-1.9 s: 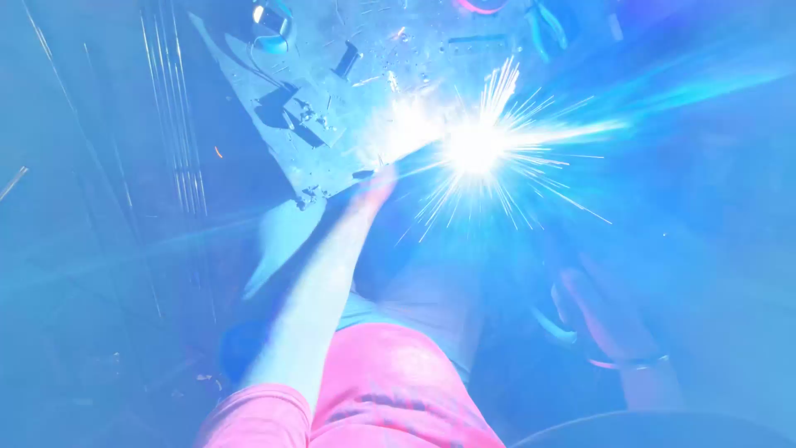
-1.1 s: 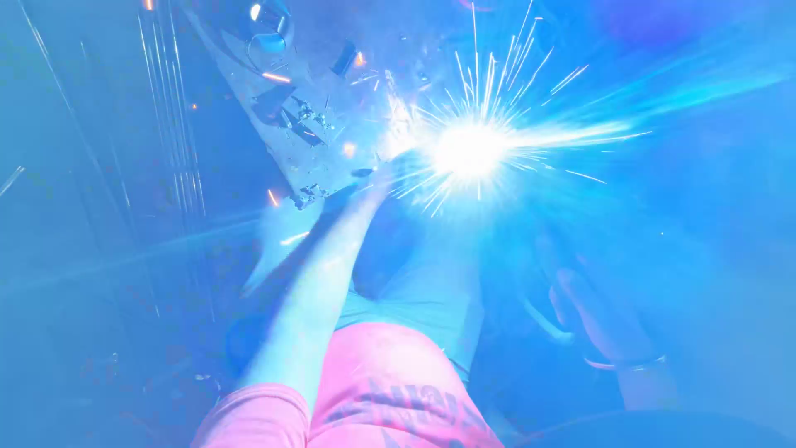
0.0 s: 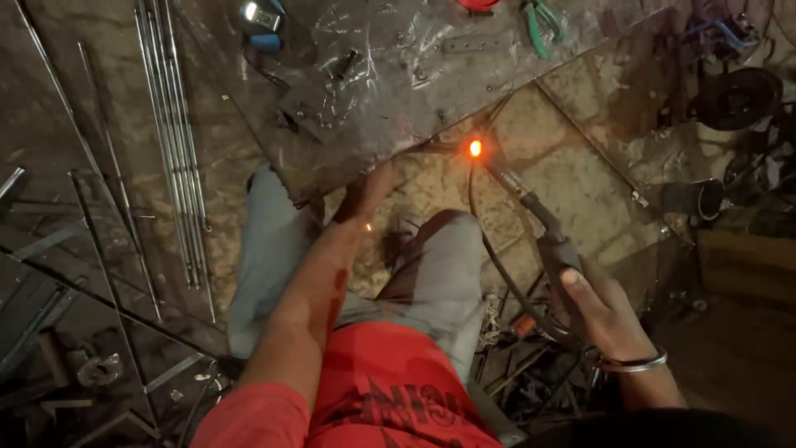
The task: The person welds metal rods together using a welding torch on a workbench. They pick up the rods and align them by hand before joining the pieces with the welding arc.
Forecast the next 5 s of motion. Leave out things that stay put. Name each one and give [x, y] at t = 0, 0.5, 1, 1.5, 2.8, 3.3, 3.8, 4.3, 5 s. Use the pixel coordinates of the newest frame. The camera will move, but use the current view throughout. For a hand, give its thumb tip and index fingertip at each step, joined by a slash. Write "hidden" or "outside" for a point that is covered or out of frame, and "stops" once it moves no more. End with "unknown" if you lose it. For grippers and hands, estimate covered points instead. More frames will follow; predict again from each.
welding torch: [545, 224] [549, 222] [548, 223] [550, 218] [486, 193] [546, 222] [514, 203] [482, 184] [434, 176]
shiny steel rod: [435, 148] [436, 147] [436, 147] [437, 146] [396, 160] [256, 109] [319, 100] [218, 144] [75, 199]
left hand: [391, 149]/[386, 127] [388, 154]/[387, 130] [393, 152]/[387, 129] [394, 152]/[388, 131] [383, 160]/[379, 138] [372, 136]/[352, 130] [179, 84]/[201, 95] [107, 98]/[124, 112] [105, 225]/[114, 228]
right hand: [572, 274]/[554, 275] [571, 265]/[553, 250] [568, 272]/[550, 257] [571, 263]/[552, 237] [485, 228]/[483, 233] [525, 246]/[525, 239] [498, 235]/[502, 230] [475, 210]/[475, 209] [438, 196]/[441, 200]

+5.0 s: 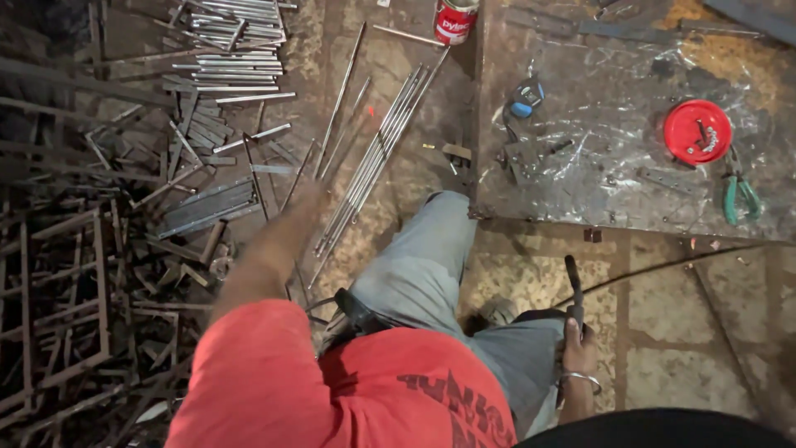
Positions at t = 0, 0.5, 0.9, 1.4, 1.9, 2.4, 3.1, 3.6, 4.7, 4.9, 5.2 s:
welding torch: [577, 301] [573, 299] [575, 307] [579, 312] [589, 314] [578, 308] [576, 303] [582, 312] [582, 329] [572, 327] [568, 319]
shiny steel rod: [333, 168] [344, 132] [437, 113] hidden hidden hidden hidden hidden hidden hidden [423, 209]
shiny steel rod: hidden hidden hidden outside outside outside outside outside [701, 180] [637, 192] [654, 242]
left hand: [334, 191]/[335, 196] [330, 166]/[314, 143] [455, 118]/[440, 94] outside outside outside outside outside [617, 108]/[644, 174] [679, 147]/[669, 197] [711, 273]/[690, 276]
right hand: [573, 319]/[571, 326] [568, 320]/[566, 327] [573, 322]/[566, 336] [575, 331]/[578, 340] [588, 334]/[587, 337] [577, 325]/[574, 338] [575, 322]/[573, 332] [582, 327]/[575, 334] [578, 340]/[578, 352] [567, 339]/[570, 356] [565, 337]/[562, 352]

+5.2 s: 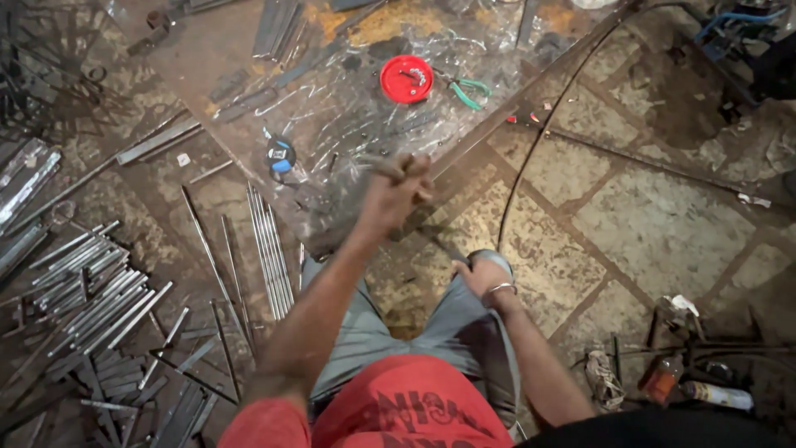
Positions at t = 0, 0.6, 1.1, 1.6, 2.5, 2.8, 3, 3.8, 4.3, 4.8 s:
welding torch: [449, 249] [461, 236] [461, 238] [460, 238] [504, 226] [494, 227] [493, 221] stops
shiny steel rod: [388, 172] [412, 238] [406, 206] [407, 204] [419, 206] [422, 206] [423, 208] [429, 212] [434, 211] [437, 212]
left hand: [423, 161]/[427, 170] [423, 235]/[416, 234] [409, 217]/[404, 212] [401, 212]/[396, 206] [402, 218]/[395, 211] [400, 217]/[394, 212] [393, 214]/[391, 212] [400, 220]/[394, 216] [414, 226]/[407, 221] [421, 232]/[416, 226]
right hand: [456, 264]/[471, 272] [465, 252]/[479, 257] [465, 254]/[482, 259] [464, 255]/[482, 261] [527, 263]/[528, 272] [518, 258]/[528, 264] [514, 250]/[526, 261] [508, 251]/[523, 265] [501, 252]/[506, 254] [511, 253]/[513, 259]

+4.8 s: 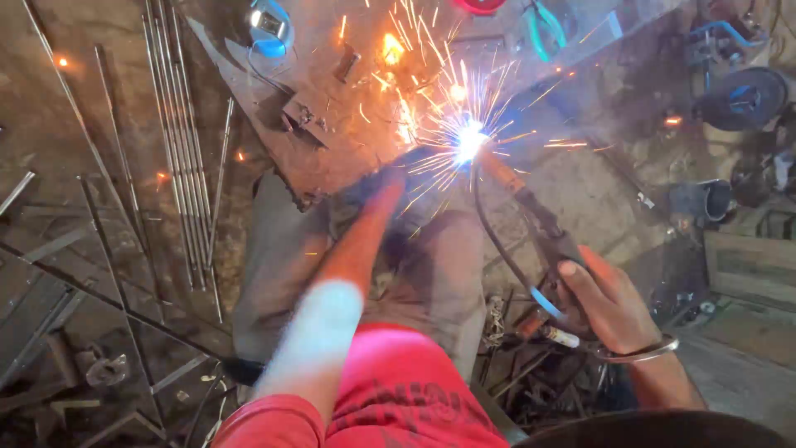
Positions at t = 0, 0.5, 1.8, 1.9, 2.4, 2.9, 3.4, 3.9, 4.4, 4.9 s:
right hand: [569, 268]/[555, 266] [567, 263]/[559, 265] [565, 264]/[561, 249] [563, 266]/[558, 254] [561, 267]/[554, 279] [565, 272]/[559, 262] [560, 269]/[558, 287] [563, 273]/[558, 266] [564, 271]/[557, 266] [561, 275]/[547, 274]

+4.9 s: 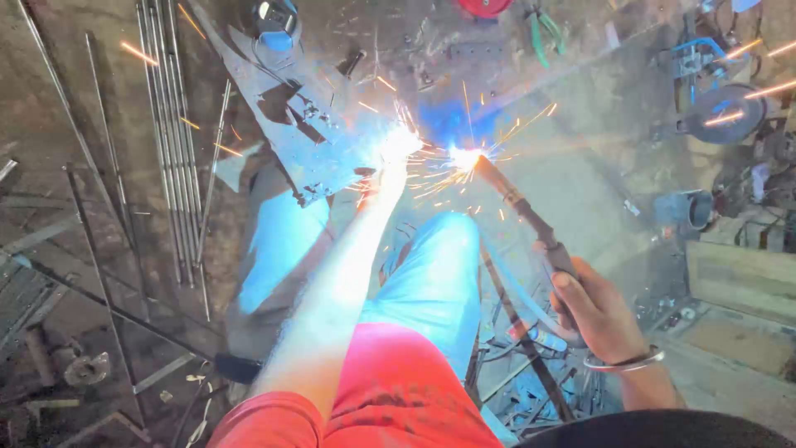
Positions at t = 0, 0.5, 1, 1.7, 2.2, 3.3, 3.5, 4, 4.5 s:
right hand: [560, 276]/[544, 274] [567, 274]/[554, 259] [560, 269]/[556, 275] [564, 270]/[559, 279] [566, 268]/[554, 262] stops

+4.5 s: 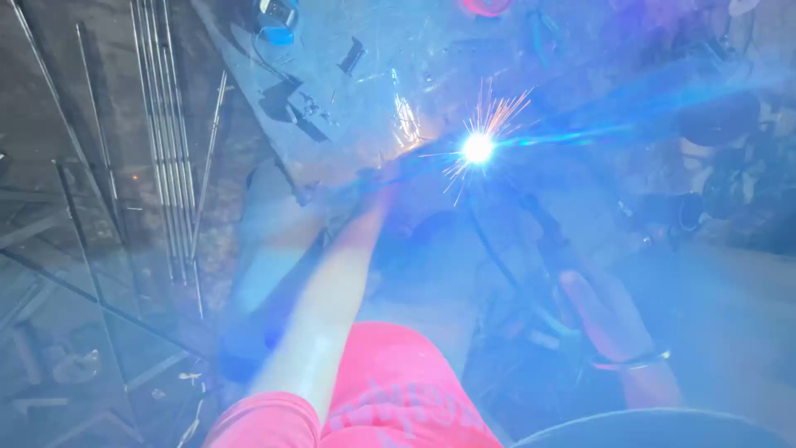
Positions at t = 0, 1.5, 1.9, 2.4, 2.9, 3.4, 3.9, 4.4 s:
welding torch: [550, 225] [511, 191] [541, 216] [526, 220] [529, 222] [516, 227] [507, 213] [501, 209]
shiny steel rod: hidden [401, 158] [268, 84] [421, 60] [509, 121] [420, 91] [427, 139] [412, 132]
right hand: [570, 278]/[555, 266] [504, 222]/[499, 219] [524, 233]/[525, 230] [511, 236]/[516, 233] [510, 241]/[511, 240] [506, 238]/[491, 244] [494, 234]/[500, 234] [491, 231]/[495, 230]

